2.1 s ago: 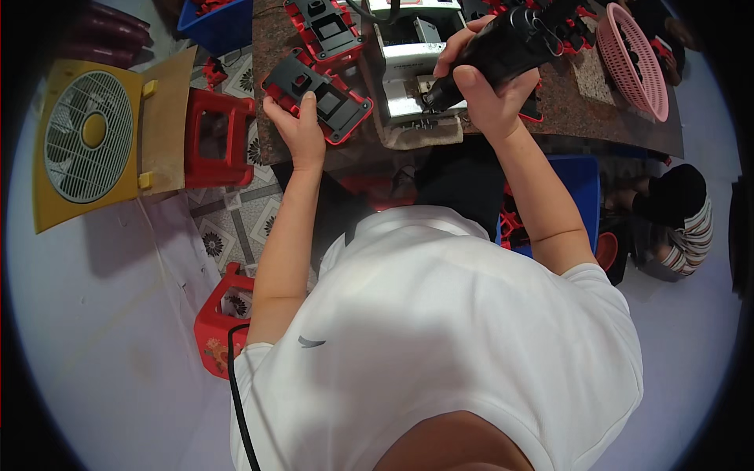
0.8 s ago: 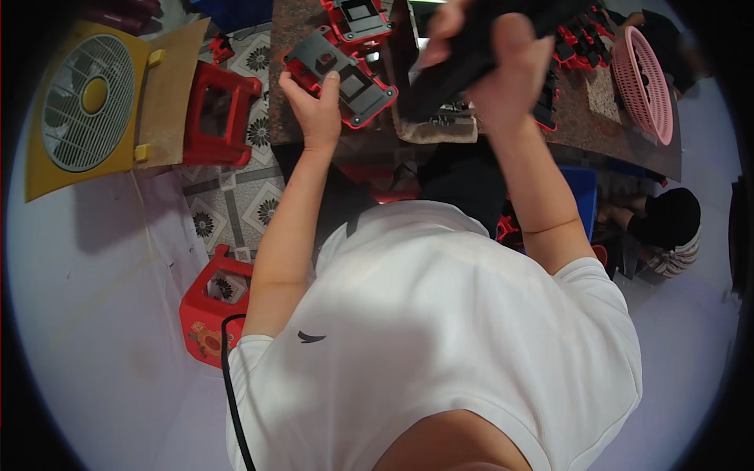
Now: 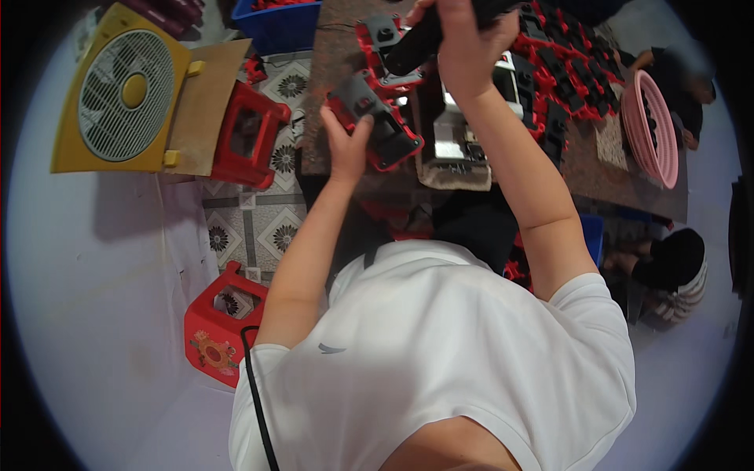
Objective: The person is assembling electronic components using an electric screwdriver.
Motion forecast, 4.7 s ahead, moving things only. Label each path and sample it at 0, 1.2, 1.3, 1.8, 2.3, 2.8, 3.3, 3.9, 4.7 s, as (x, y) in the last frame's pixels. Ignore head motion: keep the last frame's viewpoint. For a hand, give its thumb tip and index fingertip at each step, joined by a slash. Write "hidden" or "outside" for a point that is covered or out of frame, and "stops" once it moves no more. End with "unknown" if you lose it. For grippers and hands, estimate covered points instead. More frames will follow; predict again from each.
black electric screwdriver: (438, 26) (517, 79) (539, 101) (467, 64) (339, 16) (341, 8) (537, 111) (461, 128) (455, 176)
red and black plastic assembly: (375, 119) (371, 119) (372, 120) (370, 119) (376, 123) (377, 119) (367, 130) (450, 187) hidden
red and black plastic assembly: (386, 49) (386, 49) (386, 49) (386, 49) (386, 49) (386, 49) (386, 49) (559, 32) hidden
left hand: (368, 118)/(338, 95) (366, 114)/(339, 94) (366, 114)/(339, 95) (366, 115)/(336, 94) (373, 119)/(340, 90) (372, 118)/(336, 92) (365, 112)/(374, 74) (490, 201)/(463, 28) (529, 164)/(548, 147)
right hand: outside (485, 80)/(492, 51) (501, 114)/(512, 72) (480, 10)/(473, 10) (298, 2)/outside outside (520, 101)/(522, 86) (443, 155)/(451, 135) (443, 188)/(450, 148)

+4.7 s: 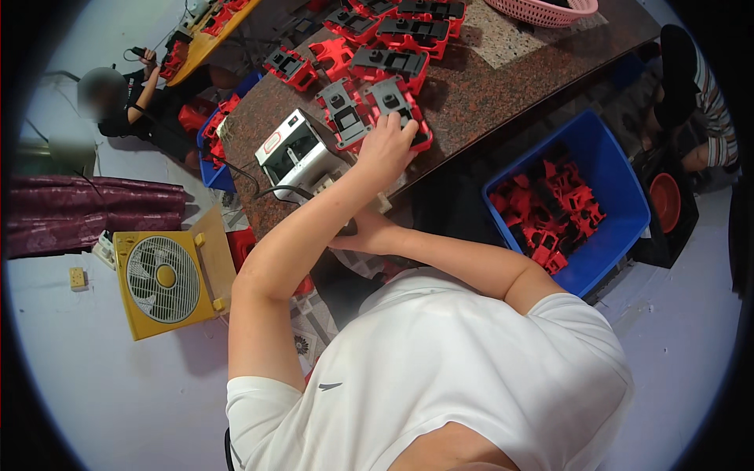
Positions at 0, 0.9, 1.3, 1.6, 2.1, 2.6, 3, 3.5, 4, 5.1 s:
black electric screwdriver: (342, 224) (350, 216) (331, 210) (302, 172) (308, 143) (291, 137) (269, 144) (260, 156) (234, 195) (262, 160)
red and black plastic assembly: (344, 112) (363, 110) (307, 83) (179, 200) (224, 194) (242, 224) (267, 224) (277, 226) stops
red and black plastic assembly: (398, 110) (407, 103) (354, 47) (201, 201) (254, 162) (255, 171) stops
left hand: (413, 153)/(413, 125) (420, 141)/(412, 114) (335, 86)/(287, 52) (196, 212)/(172, 210) (272, 187)/(256, 170) (294, 226)/(272, 205) (269, 209)/(239, 206) (270, 210)/(254, 209) stops
right hand: (330, 242)/(328, 206) (338, 236)/(335, 200) (323, 233)/(324, 201) (303, 197)/(311, 177) (288, 160)/(296, 140) (279, 154)/(275, 121) (251, 158)/(257, 132) (240, 157)/(245, 137) (227, 219)/(227, 193) (245, 165)/(246, 144)

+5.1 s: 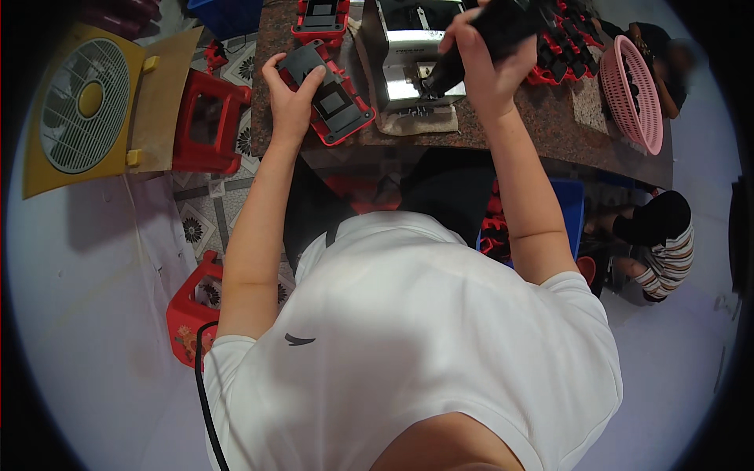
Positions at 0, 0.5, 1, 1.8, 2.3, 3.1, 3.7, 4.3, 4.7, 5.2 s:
black electric screwdriver: (483, 41) (407, 49) (345, 60) (437, 25) outside (480, 8) outside outside outside (520, 40)
red and black plastic assembly: (326, 92) (318, 90) (309, 65) (329, 93) (334, 91) (329, 93) (331, 94) (325, 95) (337, 96) (339, 21)
red and black plastic assembly: (322, 16) (322, 16) (322, 16) (322, 16) (322, 16) (322, 16) (322, 16) (322, 16) (322, 16) (309, 6)
left hand: (324, 67)/(287, 54) (329, 68)/(288, 52) (332, 70)/(291, 53) (330, 69)/(294, 52) (337, 70)/(294, 56) (331, 73)/(297, 57) (334, 71)/(298, 56) (337, 73)/(298, 55) (331, 73)/(295, 58) outside
right hand: (454, 20)/(476, 6) (330, 86)/(366, 27) (285, 136)/(295, 46) outside outside outside outside outside outside (468, 37)/(512, 16)

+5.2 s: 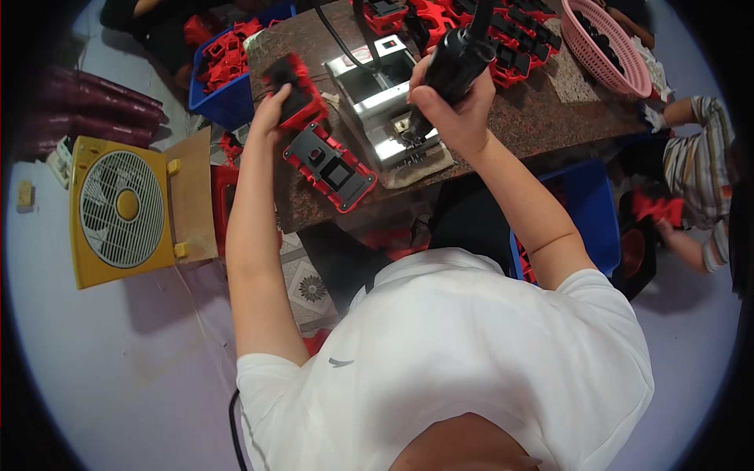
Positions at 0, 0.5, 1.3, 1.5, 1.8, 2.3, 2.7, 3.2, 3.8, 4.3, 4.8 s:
black electric screwdriver: (450, 71) (456, 80) (431, 76) (416, 86) (399, 96) (378, 109) (336, 107) (449, 90) (428, 90) (430, 85) (446, 83)
red and black plastic assembly: (295, 92) (300, 116) (312, 164) (325, 176) (325, 171) (324, 171) (326, 171) (324, 168) (325, 168) (306, 157) (306, 157)
left hand: (288, 82)/(295, 84) (281, 116)/(287, 108) (298, 165)/(301, 157) (315, 175)/(309, 163) (318, 170)/(305, 164) (326, 172)/(282, 158) (324, 168)/(281, 159) (320, 165)/(284, 156) (321, 167)/(298, 158) (366, 166)/(360, 141) (379, 168)/(375, 148)
right hand: (407, 90)/(433, 53) (413, 104)/(436, 66) (406, 70)/(415, 53) (387, 99)/(391, 62) (368, 124)/(370, 72) (349, 145)/(349, 88) (313, 160)/(318, 103) (425, 101)/(433, 59) (396, 105)/(405, 68) (397, 110)/(407, 67) (416, 96)/(425, 53)

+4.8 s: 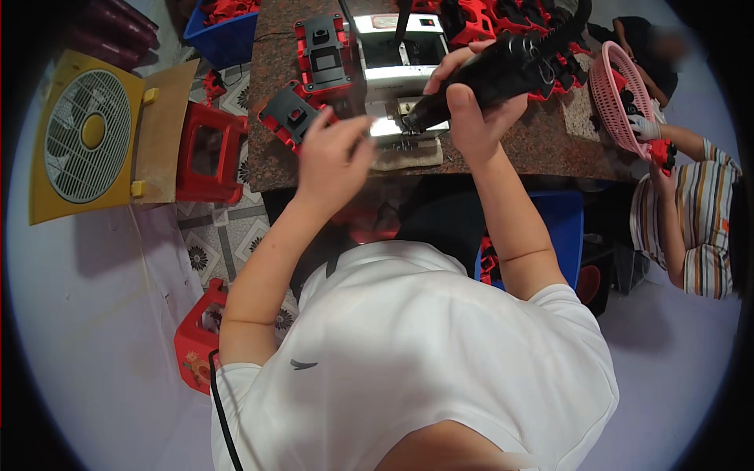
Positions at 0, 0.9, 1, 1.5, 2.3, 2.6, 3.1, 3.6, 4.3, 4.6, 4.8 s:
black electric screwdriver: (485, 80) (390, 104) (399, 93) (467, 89) (342, 110) (318, 112) (358, 88) (478, 90) (412, 47) (280, 33) (272, 30)
red and black plastic assembly: (295, 118) (309, 129) (308, 130) (310, 129) (303, 133) (303, 133) (303, 133) (311, 130) stops
left hand: (368, 145)/(370, 122) (307, 120)/(281, 103) stops
right hand: (449, 83)/(471, 39) (352, 127)/(373, 44) (363, 113)/(383, 35) (428, 96)/(467, 43) (312, 133)/(327, 59) (282, 154)/(293, 71) (332, 101)/(334, 40) (459, 82)/(485, 33) outside outside outside

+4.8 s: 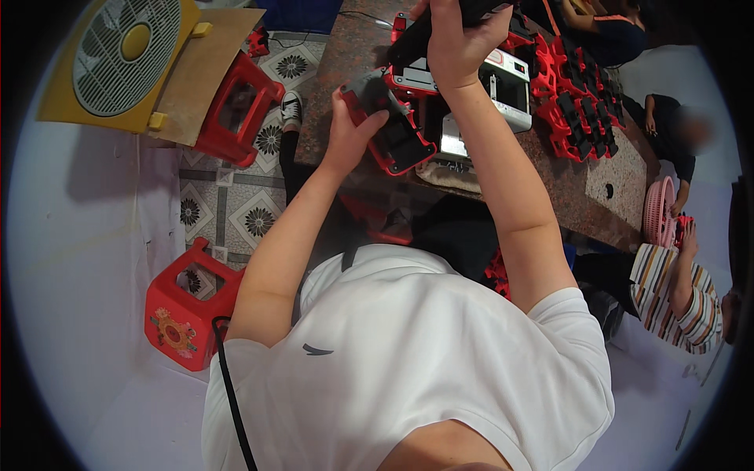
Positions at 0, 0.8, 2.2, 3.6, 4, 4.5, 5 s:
black electric screwdriver: (434, 21) (562, 119) (531, 102) (564, 163) (530, 104) (410, 23) (415, 25)
right hand: outside (545, 111)/(553, 77) (558, 52)/(544, 52) (546, 164)/(569, 127) (573, 57)/(558, 56) outside (372, 27)/outside

